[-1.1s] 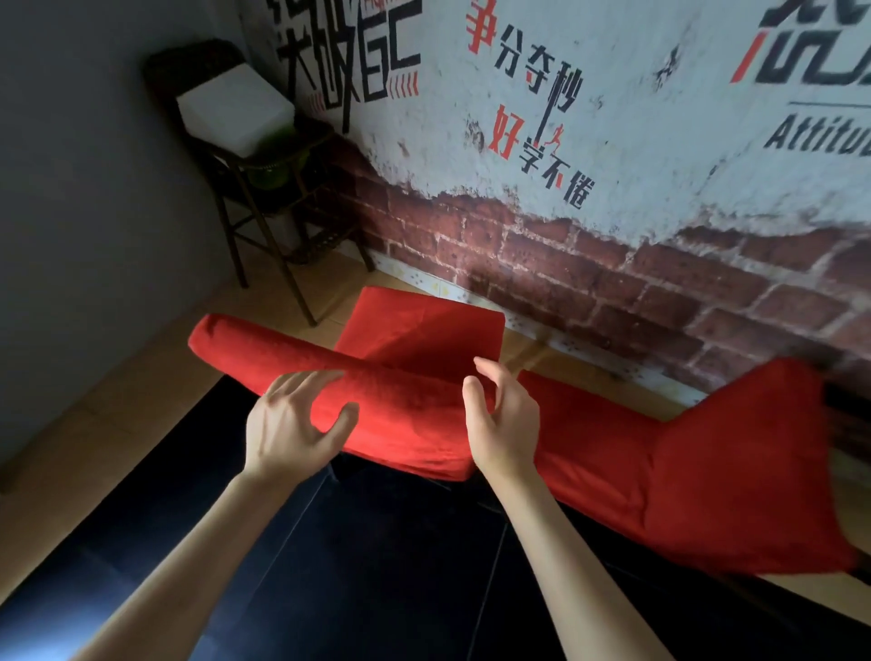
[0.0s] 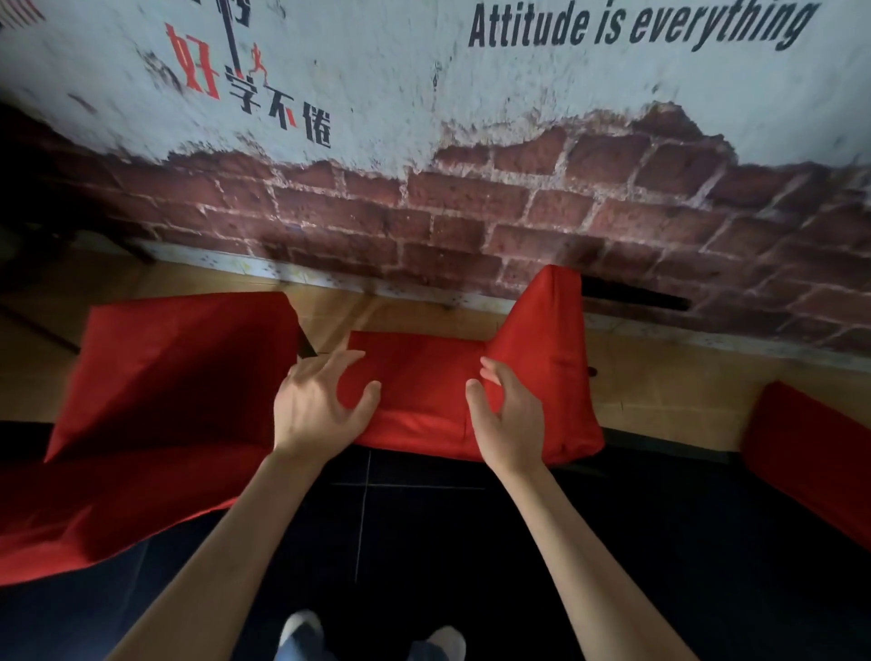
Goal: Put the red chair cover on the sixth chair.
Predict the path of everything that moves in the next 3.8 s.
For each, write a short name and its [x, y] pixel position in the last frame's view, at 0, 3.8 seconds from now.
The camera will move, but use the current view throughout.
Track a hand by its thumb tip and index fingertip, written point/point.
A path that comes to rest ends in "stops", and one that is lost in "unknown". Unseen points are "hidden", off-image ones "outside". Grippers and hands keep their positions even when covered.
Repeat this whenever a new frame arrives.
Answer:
left hand: [375, 380]/[358, 360] [388, 409]/[356, 414]
right hand: [471, 376]/[478, 356] [452, 415]/[482, 424]

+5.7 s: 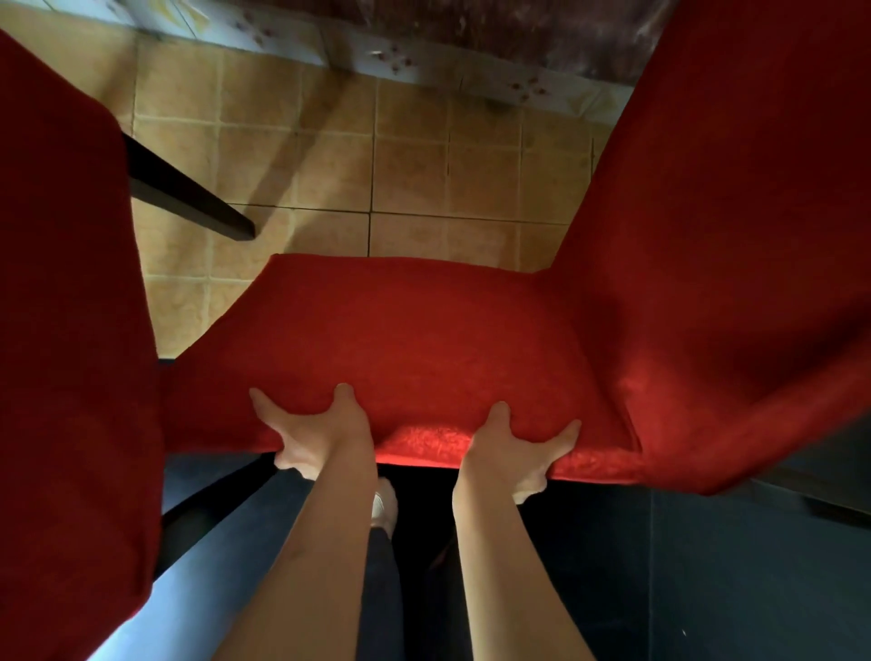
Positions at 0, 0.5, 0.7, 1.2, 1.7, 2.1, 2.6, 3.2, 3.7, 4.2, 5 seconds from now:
chair with red cover: [585, 354] [601, 354] [622, 370] [668, 411] [701, 472] [692, 500] [704, 497] [713, 487] [712, 521] [692, 541] [683, 631]

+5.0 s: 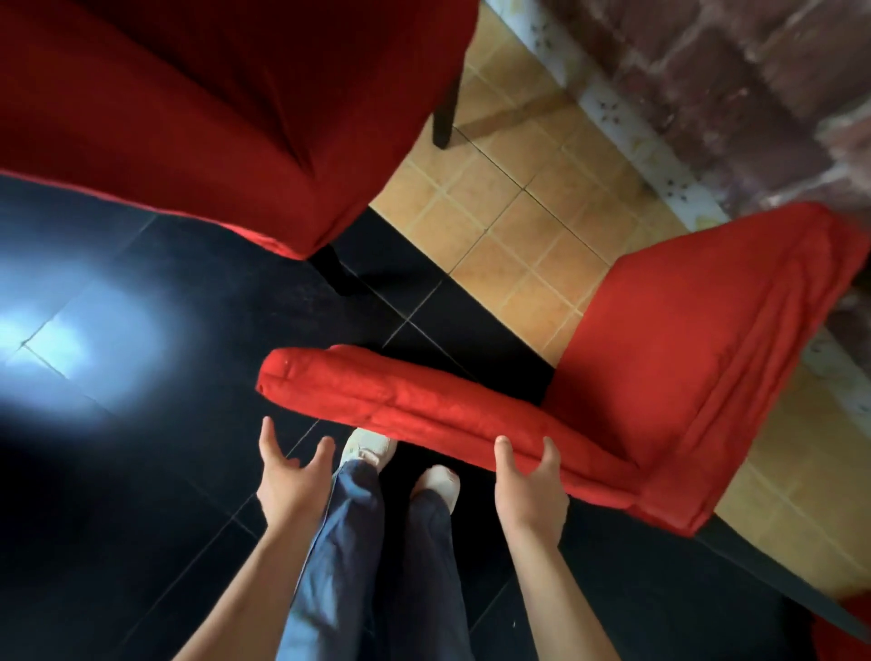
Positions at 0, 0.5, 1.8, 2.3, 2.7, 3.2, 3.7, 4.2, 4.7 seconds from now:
chair with red cover: [599, 436] [535, 441] [475, 421] [469, 419] [479, 423] [490, 437] [515, 471] [635, 546] outside
left hand: [325, 434]/[264, 417] [258, 397]/[218, 384] [291, 349]/[292, 343] [292, 347]/[299, 346] [291, 348]/[298, 349] [292, 359]/[298, 357] [298, 393]/[305, 391] [340, 431]/[345, 437] [510, 590]/[534, 640]
right hand: [506, 434]/[550, 435] [377, 377]/[424, 364] [338, 374]/[376, 384] [336, 369]/[373, 382] [331, 371]/[369, 382] [338, 381]/[377, 391] [354, 407]/[394, 424] [426, 462]/[458, 462] [644, 627]/[635, 596]

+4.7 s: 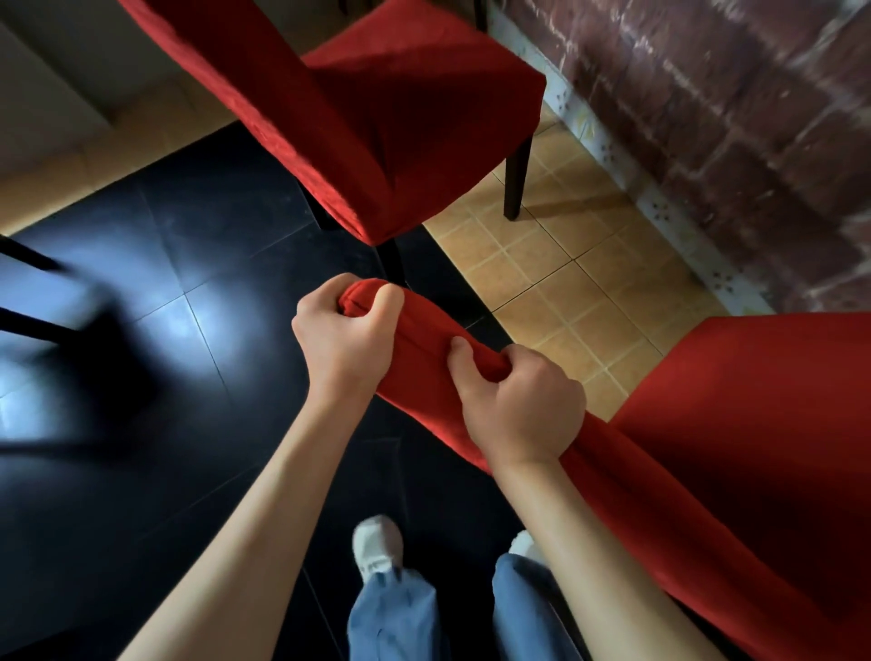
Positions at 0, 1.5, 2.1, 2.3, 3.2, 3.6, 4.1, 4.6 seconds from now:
chair with red cover: [674, 484] outside outside outside outside outside outside outside
right hand: [459, 339]/[486, 383] outside unknown

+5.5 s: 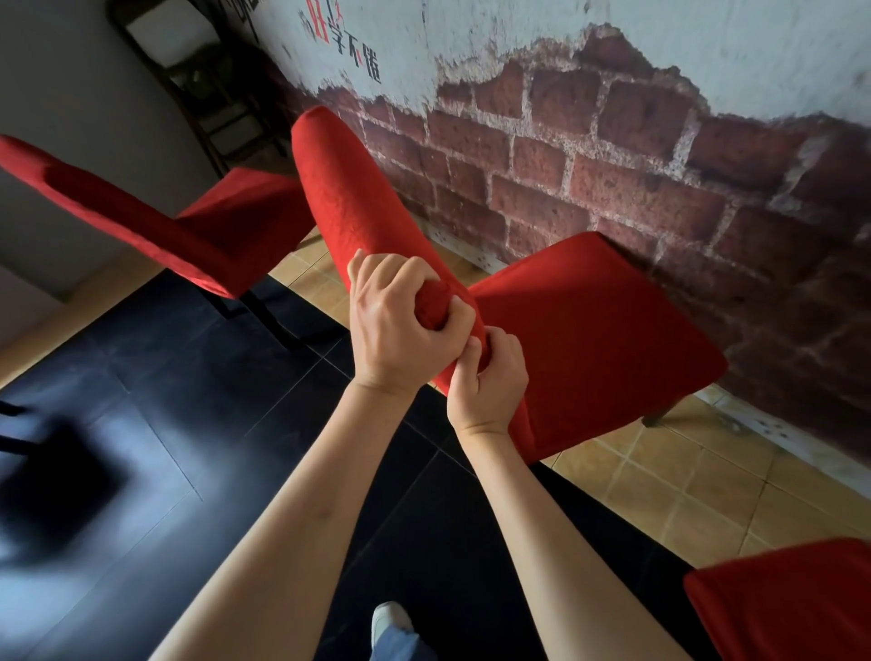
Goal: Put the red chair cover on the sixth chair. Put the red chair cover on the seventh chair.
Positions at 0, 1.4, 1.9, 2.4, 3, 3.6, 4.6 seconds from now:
chair with red cover: [510, 354] [492, 349] [492, 349] [492, 349] [492, 349] [492, 349] hidden
chair with red cover: [796, 606] [796, 606] [796, 606] [796, 606] [796, 606] [796, 606] outside
left hand: [448, 290]/[430, 299] [593, 302]/[591, 258] [861, 383]/[837, 325] outside outside [748, 603]/[757, 581] [717, 625]/[711, 579]
right hand: [476, 333]/[468, 338] [681, 427]/[717, 422] outside outside outside outside outside

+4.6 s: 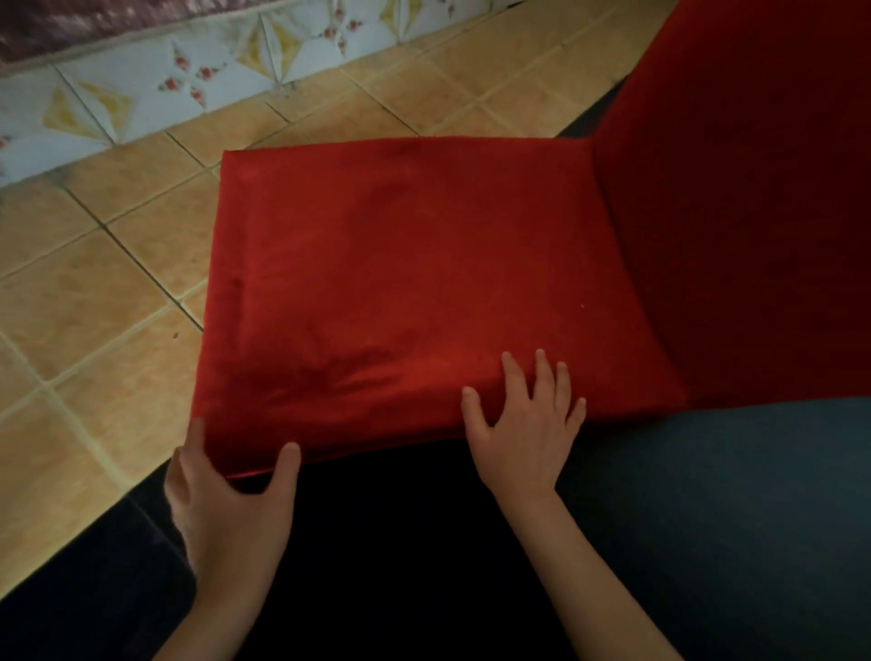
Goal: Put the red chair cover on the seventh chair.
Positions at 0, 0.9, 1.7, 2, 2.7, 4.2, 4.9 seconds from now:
chair with red cover: [626, 273] [624, 272] [625, 269] [622, 277] [623, 289] [706, 548] [729, 455]
left hand: [289, 443]/[204, 415] [343, 377]/[267, 446] [341, 384]/[282, 436] [332, 391]/[270, 441] [321, 404]/[246, 453] unknown
right hand: [468, 387]/[506, 354] [549, 349]/[631, 370] [564, 367]/[634, 374] [558, 372]/[631, 383] [551, 387]/[630, 384] outside [642, 491]/outside

